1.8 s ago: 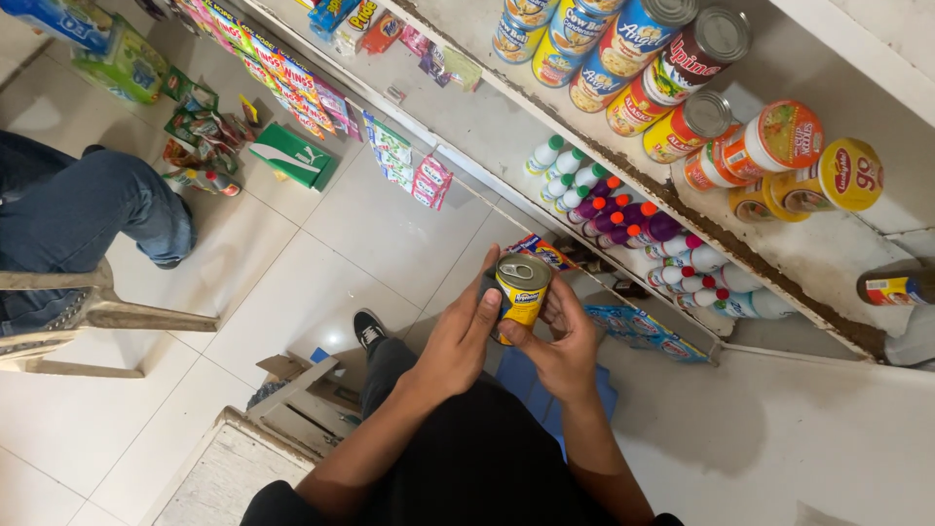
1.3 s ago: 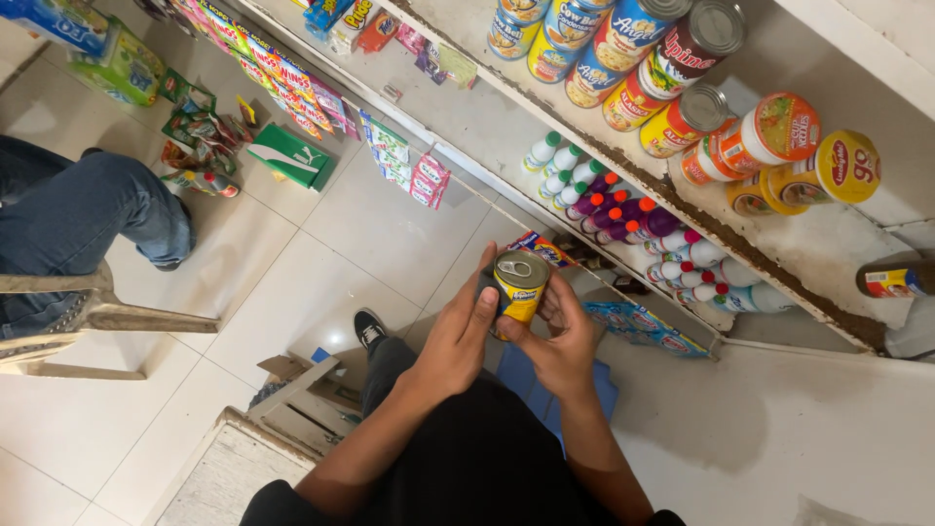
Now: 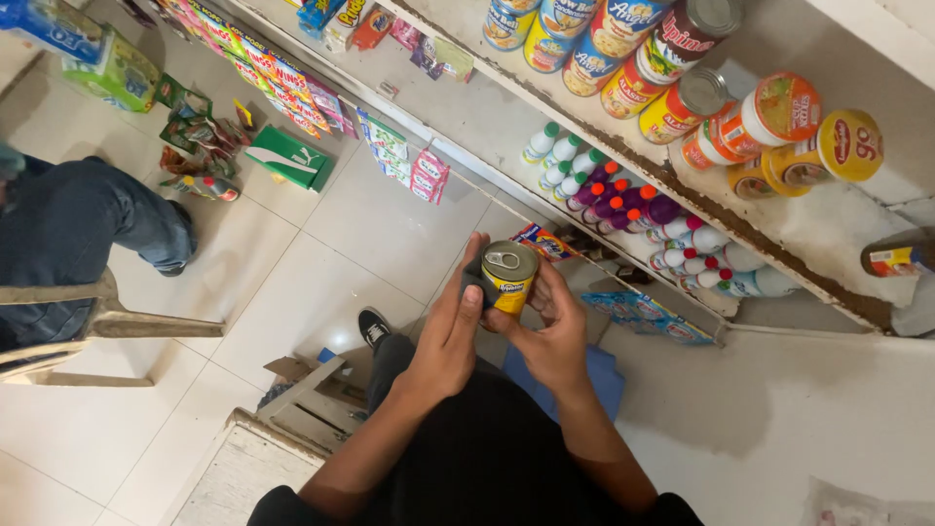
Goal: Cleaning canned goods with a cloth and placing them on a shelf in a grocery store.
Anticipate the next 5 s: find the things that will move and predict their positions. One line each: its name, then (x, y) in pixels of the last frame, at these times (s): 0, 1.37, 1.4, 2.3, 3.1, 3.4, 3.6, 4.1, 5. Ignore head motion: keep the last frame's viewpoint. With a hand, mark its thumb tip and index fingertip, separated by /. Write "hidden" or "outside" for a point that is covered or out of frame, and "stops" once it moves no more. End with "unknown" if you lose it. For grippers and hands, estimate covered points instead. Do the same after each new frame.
yellow pull-tab can: (508, 281) (510, 285) (510, 283) (506, 286) (497, 270) (451, 264) (430, 244) (397, 226) (382, 230)
blue, teal and grey cloth: (475, 279) (478, 283) (478, 283) (475, 287) (455, 279) (412, 268) (386, 244) (335, 212) (320, 218)
left hand: (475, 289)/(477, 233) (482, 294)/(482, 235) (483, 294)/(483, 235) (480, 290)/(485, 236) (449, 286)/(462, 233) (412, 275)/(417, 224) (377, 253)/(387, 203) (317, 217)/(346, 172) (297, 215)/(341, 180)
right hand: (481, 319)/(527, 252) (481, 329)/(527, 253) (481, 327)/(528, 252) (482, 333)/(526, 255) (472, 313)/(517, 245) (430, 308)/(470, 232) (409, 285)/(450, 217) (375, 268)/(421, 205) (351, 262)/(405, 207)

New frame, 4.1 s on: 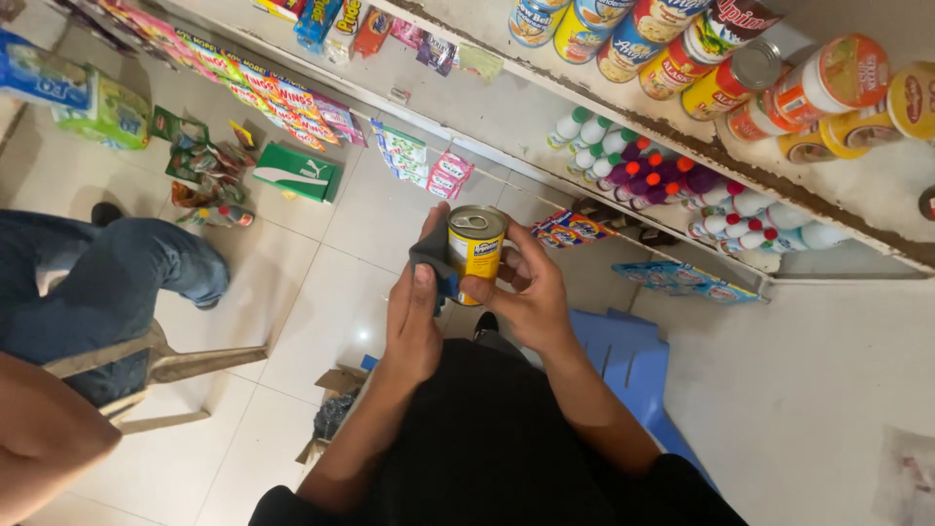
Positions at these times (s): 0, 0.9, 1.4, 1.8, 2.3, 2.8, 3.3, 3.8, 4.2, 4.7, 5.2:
yellow pull-tab can: (475, 250) (465, 259) (481, 267) (483, 282) (460, 299) (481, 286) (520, 264) (534, 269) (498, 269) (506, 264) (515, 260)
blue, teal and grey cloth: (435, 256) (421, 264) (419, 258) (430, 260) (430, 240) (436, 256) (472, 260) (477, 268) (449, 260) (507, 281) (508, 292)
left hand: (423, 267)/(436, 210) (405, 268)/(430, 219) (385, 216)/(417, 219) (399, 235)/(431, 216) (388, 242)/(427, 224) (427, 243)/(444, 221) (464, 288)/(469, 250) (465, 292)/(482, 271) (425, 259)/(449, 261) (490, 345)/(507, 277) (440, 282)/(430, 228)
right hand: (461, 296)/(494, 224) (441, 297)/(484, 231) (470, 287)/(499, 239) (470, 307)/(499, 258) (472, 315)/(472, 268) (489, 298)/(489, 262) (547, 274)/(521, 243) (558, 290)/(536, 243) (478, 297)/(521, 239) (484, 289)/(512, 240) (565, 295)/(528, 247)

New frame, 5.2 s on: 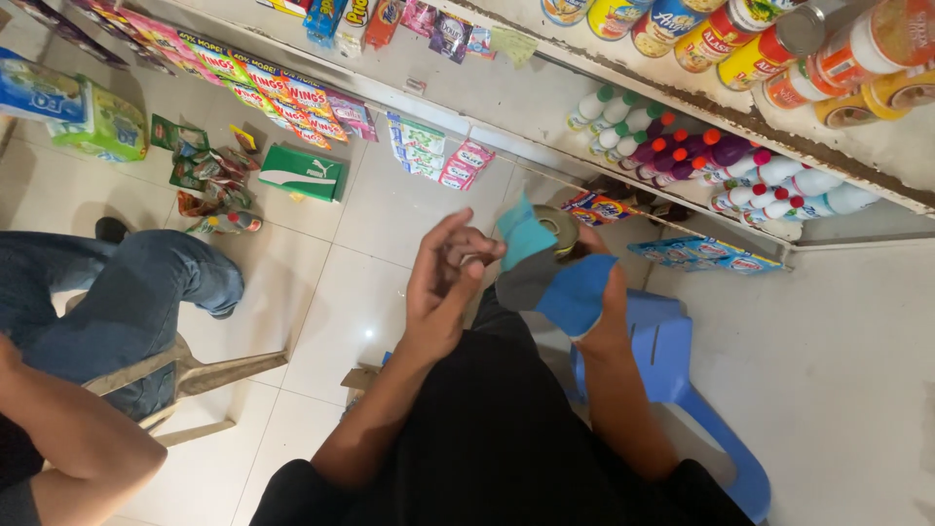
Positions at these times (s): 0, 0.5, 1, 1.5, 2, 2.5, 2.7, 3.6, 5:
yellow pull-tab can: (552, 238) (533, 239) (540, 238) (508, 253) (522, 270) (540, 281) (541, 281) (544, 275) (566, 258)
blue, teal and grey cloth: (546, 272) (523, 274) (520, 270) (493, 281) (499, 274) (509, 278) (506, 280) (505, 269) (494, 273)
left hand: (481, 265)/(466, 210) (503, 259)/(497, 212) (510, 274)/(501, 227) (494, 270)/(488, 208) (485, 259)/(510, 227) (516, 280)/(537, 246) (497, 277)/(528, 260) (491, 279)/(525, 264) (466, 245)/(509, 222)
right hand: (609, 269)/(563, 224) (506, 285)/(547, 212) (519, 279)/(558, 212) (488, 291)/(525, 220) (497, 307)/(525, 228) (511, 301)/(534, 234) (512, 305)/(529, 243) (521, 298)/(536, 248) (534, 285)/(620, 237)

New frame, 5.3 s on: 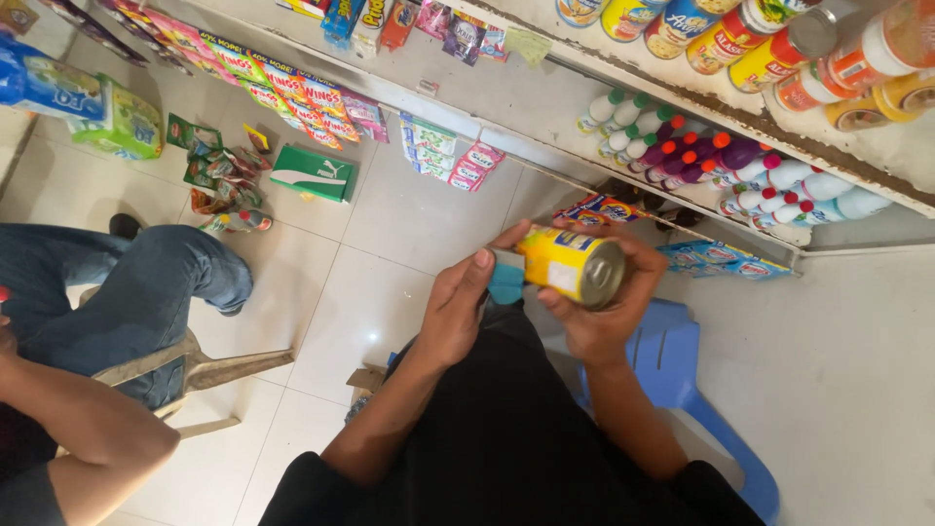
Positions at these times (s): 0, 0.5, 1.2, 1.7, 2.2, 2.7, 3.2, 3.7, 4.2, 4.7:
yellow pull-tab can: (571, 266) (574, 255) (564, 249) (544, 272) (558, 249) (528, 277) (545, 258) (557, 268) (544, 267) (558, 272)
blue, teal and grey cloth: (505, 278) (497, 277) (517, 263) (517, 257) (532, 264) (496, 283) (513, 267) (530, 286) (521, 287) (512, 291)
left hand: (488, 254)/(528, 238) (469, 249)/(513, 222) (502, 274)/(525, 235) (521, 293)/(523, 213) (526, 292)/(526, 221) (502, 305)/(517, 231) (542, 297)/(514, 208) (540, 308)/(527, 223) (535, 302)/(520, 223) (525, 324)/(525, 231)
right hand: (538, 294)/(621, 245) (538, 278)/(622, 236) (526, 273)/(573, 209) (506, 311)/(551, 233) (532, 281)/(574, 221) (507, 323)/(530, 241) (527, 291)/(562, 226) (529, 290)/(562, 232) (525, 306)/(553, 234) (545, 311)/(578, 234)

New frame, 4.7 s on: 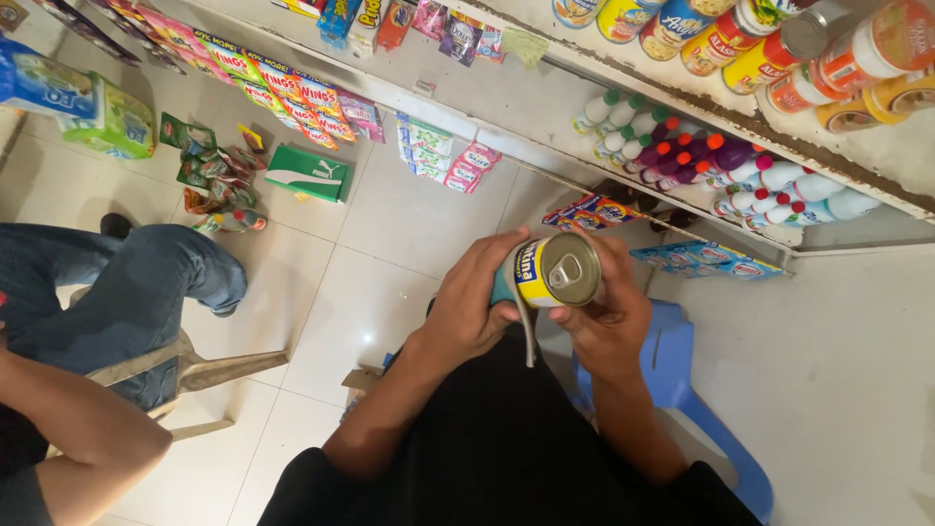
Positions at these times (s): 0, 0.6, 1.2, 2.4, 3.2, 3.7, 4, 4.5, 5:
yellow pull-tab can: (555, 270) (521, 287) (531, 282) (577, 241) (560, 265) (570, 258) (555, 273) (588, 261) (573, 259)
blue, teal and grey cloth: (508, 289) (480, 264) (491, 255) (517, 249) (526, 267) (536, 260) (528, 265) (565, 255) (543, 256)
left hand: (522, 323)/(521, 229) (446, 225)/(500, 189) (475, 225)/(499, 227) (500, 255)/(514, 217) (523, 280)/(534, 225) (530, 294)/(542, 230) (524, 287)/(537, 223) (552, 302)/(563, 233) (542, 289)/(547, 225)
right hand: (542, 309)/(575, 232) (482, 329)/(529, 249) (487, 303)/(536, 246) (531, 267)/(602, 203) (514, 306)/(568, 228) (533, 295)/(584, 219) (513, 318)/(563, 238) (538, 287)/(586, 227) (532, 305)/(585, 222)

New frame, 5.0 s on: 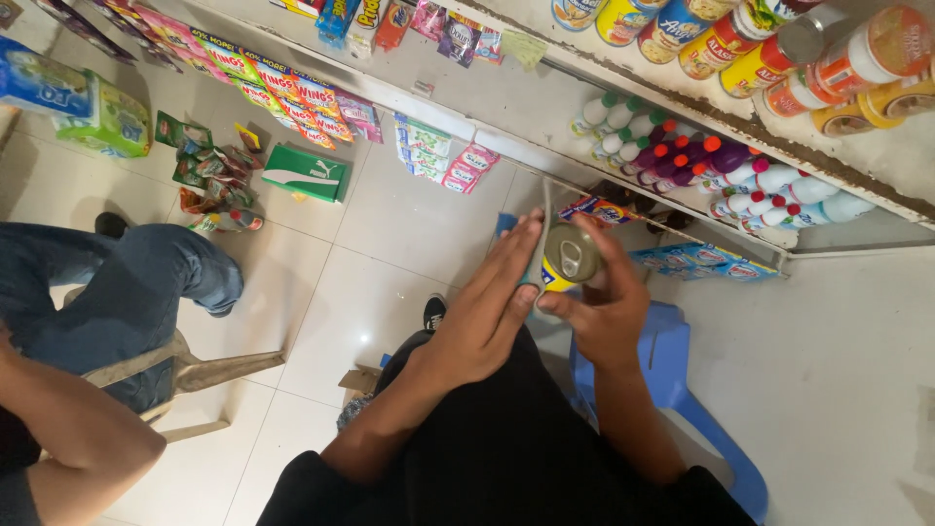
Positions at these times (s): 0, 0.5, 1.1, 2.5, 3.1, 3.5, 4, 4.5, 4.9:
yellow pull-tab can: (567, 257) (571, 255) (556, 255) (531, 258) (548, 248) (539, 254) stops
blue, teal and grey cloth: (536, 254) (527, 264) (526, 267) (502, 282) (519, 277) (511, 275) (508, 276) (501, 280) (512, 278)
left hand: (535, 287)/(540, 223) (529, 285)/(531, 225) (531, 294)/(527, 228) (494, 269)/(519, 221) (516, 278)/(517, 210) (523, 279)/(518, 209) (521, 278)/(524, 222) (511, 275)/(517, 221) (516, 269)/(530, 241)
right hand: (525, 304)/(579, 221) (534, 295)/(592, 218) (536, 300)/(579, 225) (504, 309)/(559, 225) (526, 294)/(571, 220) (512, 307)/(564, 223) (507, 311)/(555, 232) stops

